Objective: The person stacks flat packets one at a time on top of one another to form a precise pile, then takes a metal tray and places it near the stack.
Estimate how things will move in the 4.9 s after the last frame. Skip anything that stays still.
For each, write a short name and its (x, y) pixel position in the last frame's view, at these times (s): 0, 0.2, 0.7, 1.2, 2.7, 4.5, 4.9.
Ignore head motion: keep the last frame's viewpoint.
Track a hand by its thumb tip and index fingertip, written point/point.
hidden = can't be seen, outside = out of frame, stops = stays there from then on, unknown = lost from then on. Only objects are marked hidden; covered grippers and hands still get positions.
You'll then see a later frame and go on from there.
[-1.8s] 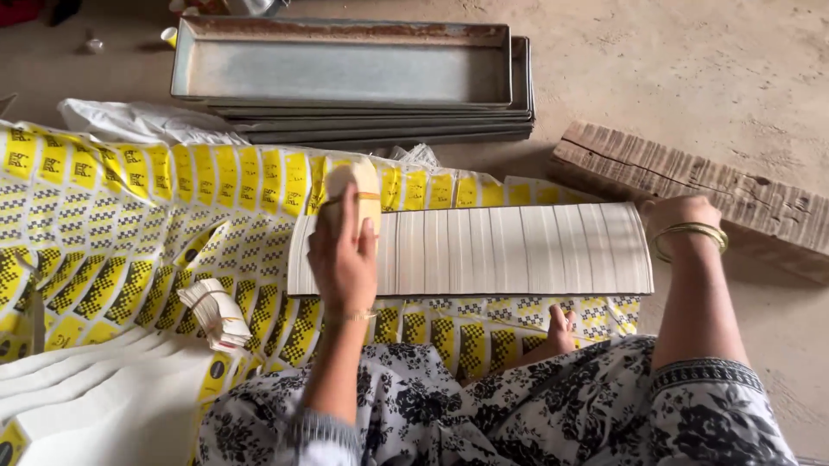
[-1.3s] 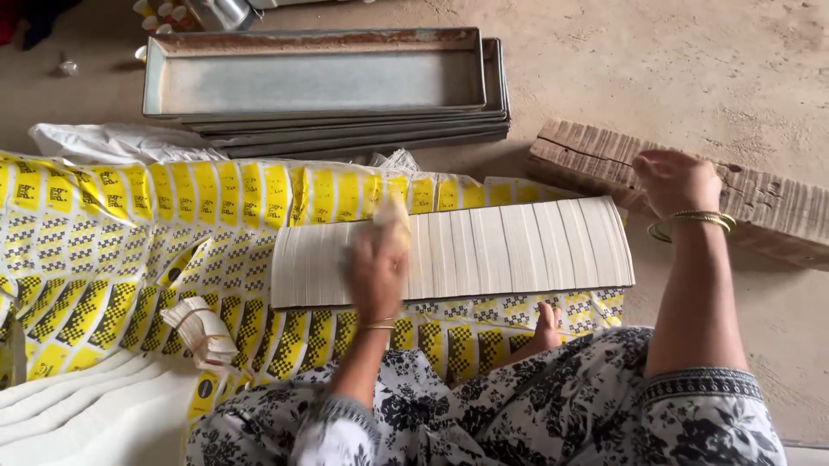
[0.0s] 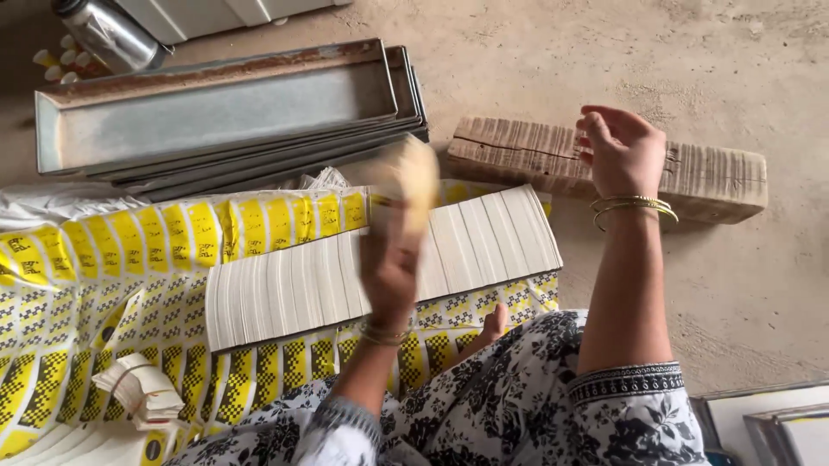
long tray packed with white paper blanks: (383, 269) (383, 269) (383, 269) (383, 269) (396, 274) (337, 291) (337, 291)
paper bundle with red rubber band: (407, 188) (452, 183) (552, 213) (538, 188) (573, 315) hidden hidden
left hand: (421, 225)/(403, 195) (460, 217)/(462, 182) (552, 245)/(566, 214) (545, 207)/(560, 180) (215, 291)/(211, 304) (139, 313)/(134, 312) (145, 330)/(138, 322)
right hand: (585, 116)/(580, 111) (594, 110)/(586, 105) (699, 88)/(689, 79) (802, 88)/(773, 90) (513, 223)/(551, 203) unknown

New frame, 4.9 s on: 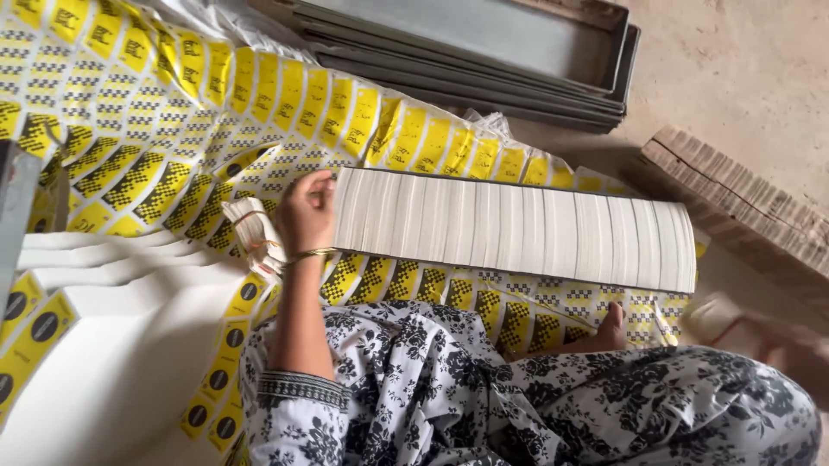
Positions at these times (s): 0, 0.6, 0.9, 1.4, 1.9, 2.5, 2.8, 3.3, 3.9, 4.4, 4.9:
long tray packed with white paper blanks: (513, 229) (513, 229) (513, 229) (513, 229) (513, 229) (531, 228) (526, 225) (524, 216) (507, 216) (546, 211) (546, 211)
paper bundle with red rubber band: hidden (463, 260) (317, 240) (256, 119) (306, 127) (364, 146) (358, 175) (407, 215) (454, 195) (519, 168) (601, 159)
left hand: (334, 184)/(329, 174) (434, 249)/(471, 228) (325, 232)/(287, 201) (272, 138)/(235, 100) (332, 162)/(316, 132) (361, 172)/(344, 135) (356, 193)/(336, 159) (391, 208)/(374, 190) (436, 208)/(429, 171) (490, 181)/(496, 147) (552, 177)/(562, 139)

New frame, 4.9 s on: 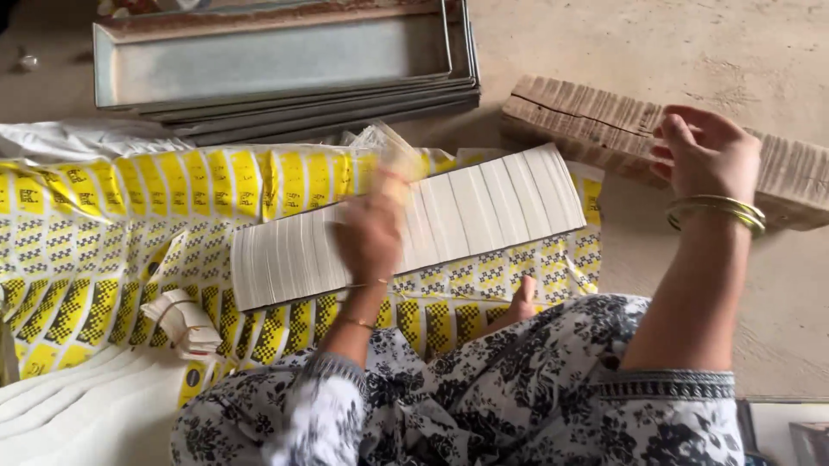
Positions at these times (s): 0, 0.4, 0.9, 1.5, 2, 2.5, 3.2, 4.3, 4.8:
long tray packed with white paper blanks: (407, 228) (407, 228) (407, 228) (407, 228) (407, 228) (398, 226) (390, 230) (369, 213) (399, 250)
paper bundle with red rubber band: (394, 179) (466, 192) (530, 109) (593, 144) (708, 307) hidden hidden hidden hidden
left hand: (379, 202)/(365, 167) (448, 203)/(455, 179) (512, 144)/(516, 109) (581, 171)/(594, 143) (595, 190)/(600, 174) (569, 169)/(544, 107) (237, 257)/(216, 268) (206, 251)/(192, 254) (252, 265)/(242, 280)
right hand: (662, 122)/(659, 115) (645, 116)/(642, 108) (653, 107)/(646, 100) (702, 92)/(696, 82) (700, 95)/(692, 86) (578, 169)/(578, 166) (536, 182)/(555, 177) (537, 188)/(571, 153) (552, 202)/(587, 193)

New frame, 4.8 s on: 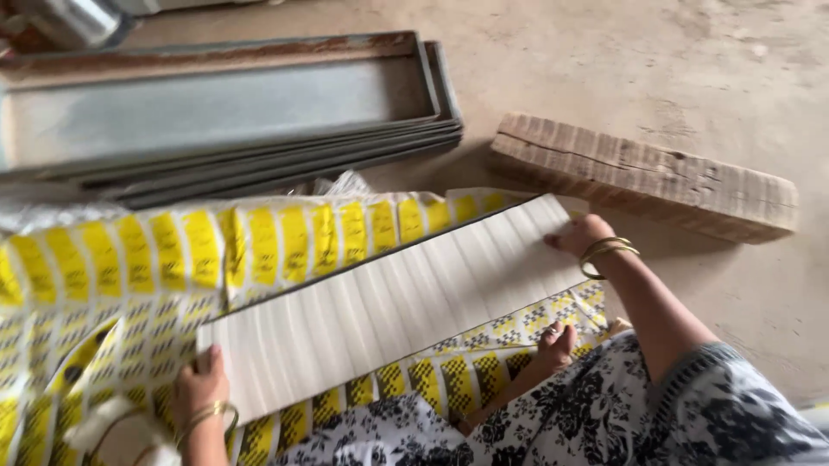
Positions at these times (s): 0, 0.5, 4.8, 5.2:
long tray packed with white paper blanks: (399, 306) (412, 291) (625, 389) (565, 220)
left hand: (219, 347)/(203, 366) (230, 317)/(218, 340) unknown
right hand: (545, 239)/(572, 228) (611, 232)/(640, 232) (774, 339)/(802, 347) (787, 180)/(807, 181)

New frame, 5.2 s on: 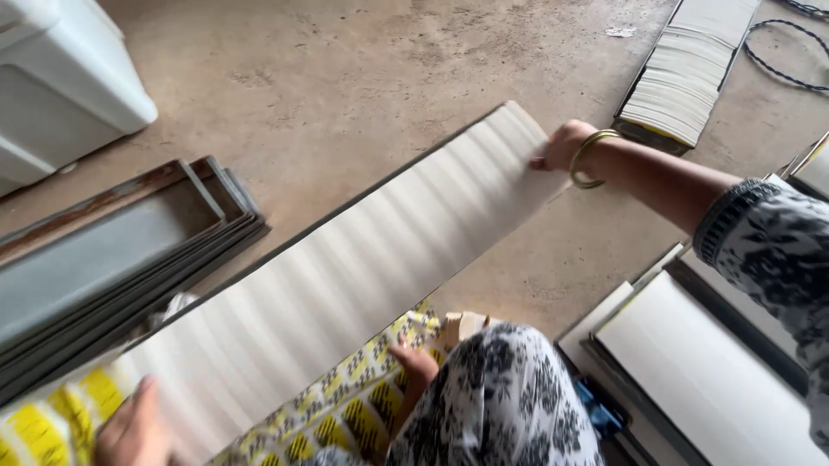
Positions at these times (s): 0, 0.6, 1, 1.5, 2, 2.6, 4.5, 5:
long tray packed with white paper blanks: (347, 285) (533, 241) (551, 235) (593, 222) (578, 229) (570, 239) (556, 259) (556, 259)
left hand: (170, 391)/(165, 363) (371, 272)/(363, 297) (400, 273)/(383, 297) (438, 256)/(420, 273) (465, 224)/(449, 219) (438, 304)/(449, 247) outside outside
right hand: (529, 167)/(549, 158) (669, 172)/(698, 166) (599, 115)/(612, 92) (575, 263)/(573, 232) (596, 191)/(660, 198) (597, 197)/(637, 209) unknown

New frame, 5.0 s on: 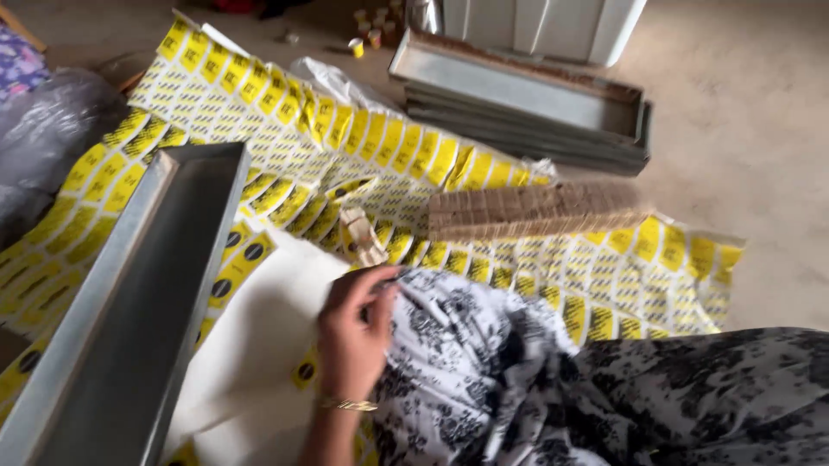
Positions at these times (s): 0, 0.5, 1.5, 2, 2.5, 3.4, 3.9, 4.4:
grooved wooden block: (538, 210) (538, 210) (538, 210) (497, 220) (594, 241) (660, 227) (610, 146) hidden
rusty-edged metal tray: (518, 85) (518, 85) (518, 47) (570, 21) (553, 8) (529, 202) (532, 211) (532, 211)
dark gray metal tray: (132, 311) (132, 311) (132, 311) (132, 311) (132, 311) (132, 311) (132, 311) (107, 372)
left hand: (394, 290)/(392, 267) (623, 333)/(611, 338) (519, 98)/(522, 92) (521, 60)/(532, 50) (473, 113)/(456, 102) (556, 239)/(572, 227) (254, 271)/(215, 243) (163, 302)/(145, 292)

